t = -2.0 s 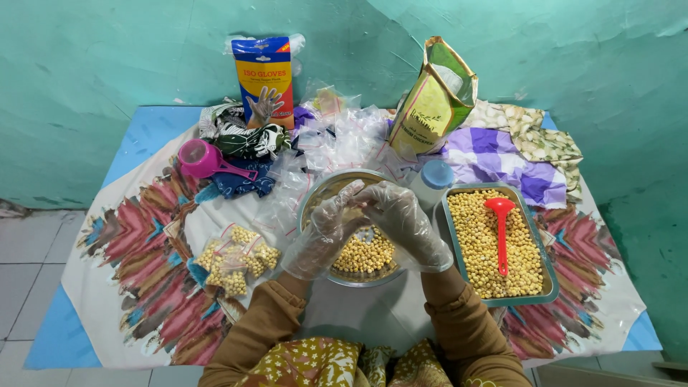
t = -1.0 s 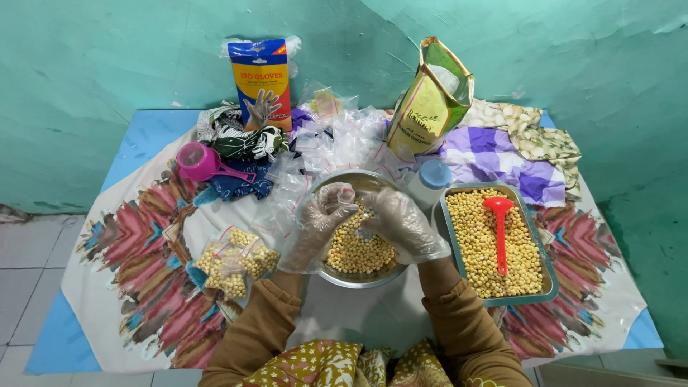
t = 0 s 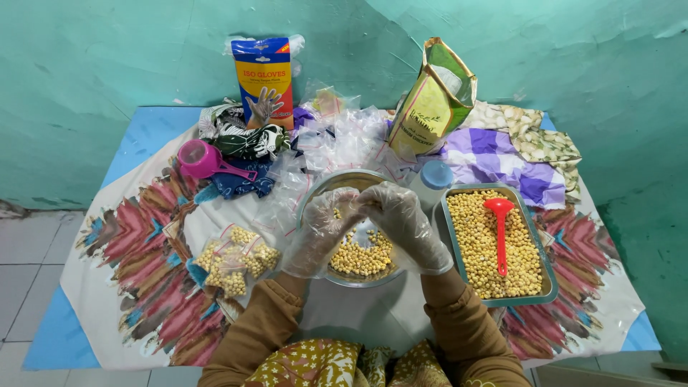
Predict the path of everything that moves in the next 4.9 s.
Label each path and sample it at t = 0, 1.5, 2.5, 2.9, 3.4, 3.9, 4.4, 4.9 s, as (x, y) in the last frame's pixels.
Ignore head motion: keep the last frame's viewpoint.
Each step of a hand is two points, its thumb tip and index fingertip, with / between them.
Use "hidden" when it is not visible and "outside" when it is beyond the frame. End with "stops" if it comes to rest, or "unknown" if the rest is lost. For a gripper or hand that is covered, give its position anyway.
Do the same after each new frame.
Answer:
left hand: (370, 206)/(358, 195) (356, 196)/(352, 192) (366, 207)/(359, 198) (359, 200)/(347, 185) (365, 207)/(354, 192) (368, 212)/(361, 194) stops
right hand: (356, 209)/(357, 203) (361, 242)/(365, 237) (369, 210)/(365, 197) (365, 266)/(363, 252) (364, 203)/(362, 197) (350, 203)/(350, 196) (351, 201)/(349, 192) (349, 211)/(353, 205)

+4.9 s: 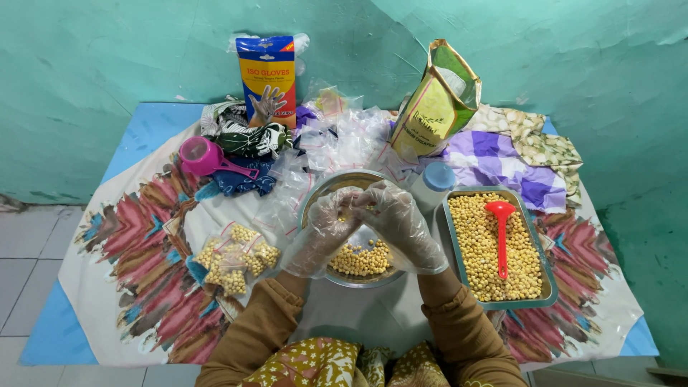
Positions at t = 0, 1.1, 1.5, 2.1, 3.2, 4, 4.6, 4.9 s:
small clear zip bag of soybeans: (348, 209) (354, 207) (340, 202) (336, 196) (350, 206) (344, 200) (352, 211) (351, 211)
left hand: (370, 210)/(367, 198) (382, 216)/(370, 193) (355, 202)/(351, 191) (352, 193)/(347, 186) (367, 211)/(365, 204) (356, 199)/(350, 189) (374, 218)/(370, 204) (379, 216)/(379, 202)
right hand: (351, 213)/(356, 207) (363, 202)/(363, 197) (361, 200)/(363, 192) (350, 254)/(350, 245) (369, 200)/(366, 192) (353, 239)/(350, 234) (360, 210)/(355, 200) (358, 210)/(354, 197)

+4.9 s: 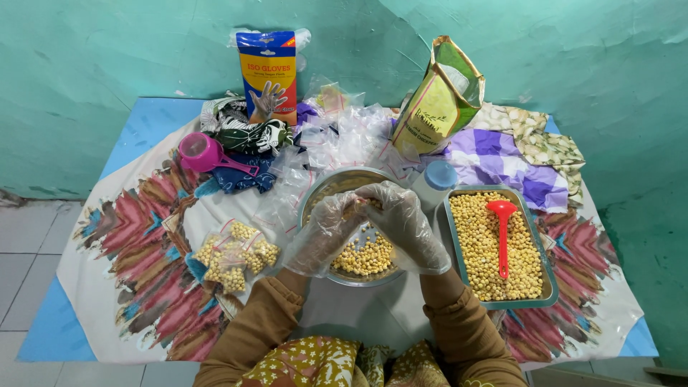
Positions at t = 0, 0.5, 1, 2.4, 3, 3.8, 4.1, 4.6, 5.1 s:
left hand: (382, 213)/(381, 199) (362, 217)/(366, 206) (369, 206)/(369, 201) (366, 206)/(362, 190) (366, 207)/(363, 201) (370, 211)/(365, 202) (365, 208)/(359, 206) (363, 199)/(362, 199) (364, 198)/(361, 199)

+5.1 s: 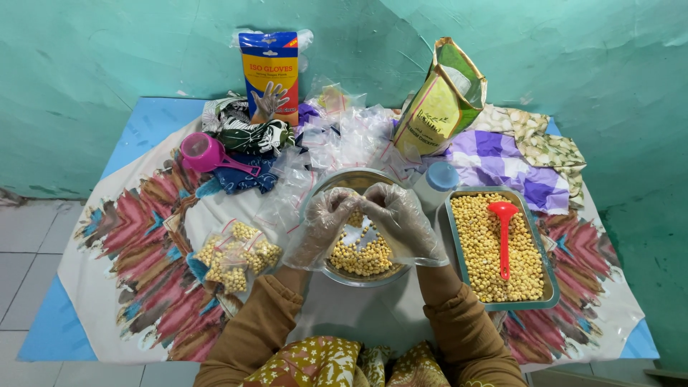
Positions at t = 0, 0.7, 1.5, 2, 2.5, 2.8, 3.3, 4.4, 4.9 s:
small clear zip bag of soybeans: (356, 214) (356, 214) (358, 211) (357, 207) (329, 233) (283, 243) (238, 252) (227, 262) (227, 262)
left hand: (365, 197)/(362, 198) (354, 195)/(357, 205) (354, 197)/(351, 195) (359, 201)/(356, 201) (323, 216)/(325, 218) (281, 233)/(278, 236) (227, 251)/(229, 254) (345, 169)/(345, 165) (329, 175)/(339, 177)
right hand: (357, 201)/(361, 205) (356, 198)/(361, 206) (360, 202)/(361, 199) (358, 198)/(363, 199) (326, 219)/(335, 220) (289, 229)/(292, 225) (270, 236)/(262, 231) (355, 169)/(353, 159) (351, 168)/(355, 171)

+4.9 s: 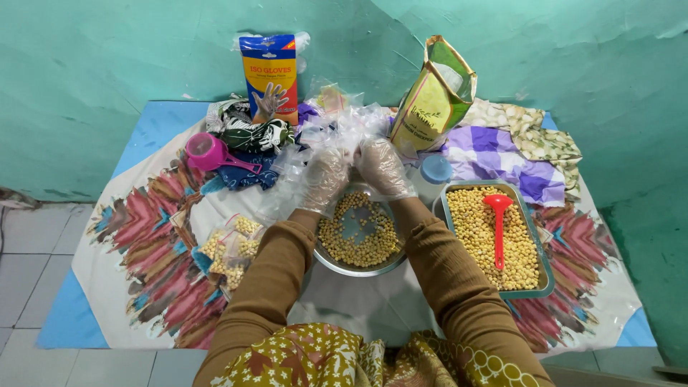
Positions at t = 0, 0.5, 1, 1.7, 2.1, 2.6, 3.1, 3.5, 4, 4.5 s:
small clear zip bag with red seal: (353, 157) (363, 190) (370, 197) (367, 195) (368, 199) (366, 194) (366, 198) (354, 191) (343, 182) (357, 191)
left hand: (333, 168)/(343, 169) (365, 186)/(362, 188) (369, 187)/(367, 184) (368, 204)/(365, 182) (370, 191)/(374, 181) (370, 205)/(363, 180) (380, 205)/(372, 185) (375, 195)/(361, 175) (365, 182)/(356, 174) (379, 204)/(367, 177)
right hand: (353, 158)/(357, 161) (361, 188)/(365, 182) (373, 191)/(376, 187) (372, 189)/(377, 183) (370, 194)/(372, 190) (371, 197)/(371, 195) (365, 200)/(364, 195) (377, 212)/(380, 206) (363, 252)/(351, 235) (388, 207)/(382, 204)

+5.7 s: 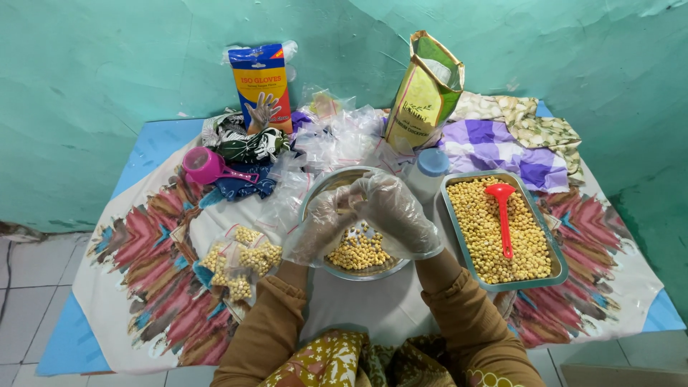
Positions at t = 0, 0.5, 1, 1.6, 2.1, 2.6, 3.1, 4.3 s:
small clear zip bag with red seal: (346, 201) (329, 187) (330, 190) (351, 203) (352, 201) (353, 200) (331, 190) (342, 192)
left hand: (368, 207)/(364, 195) (348, 187)/(333, 179) (351, 188)/(341, 180) (365, 210)/(362, 198) (361, 205)/(361, 195) (373, 203)/(359, 175) (351, 190)/(339, 192) (357, 192)/(349, 180)
right hand: (351, 209)/(349, 199) (343, 268)/(341, 234) (358, 228)/(357, 223) (351, 202)/(348, 193) (345, 208)/(351, 200) (352, 194)/(356, 187) (362, 220)/(367, 204) (367, 195)/(366, 195)

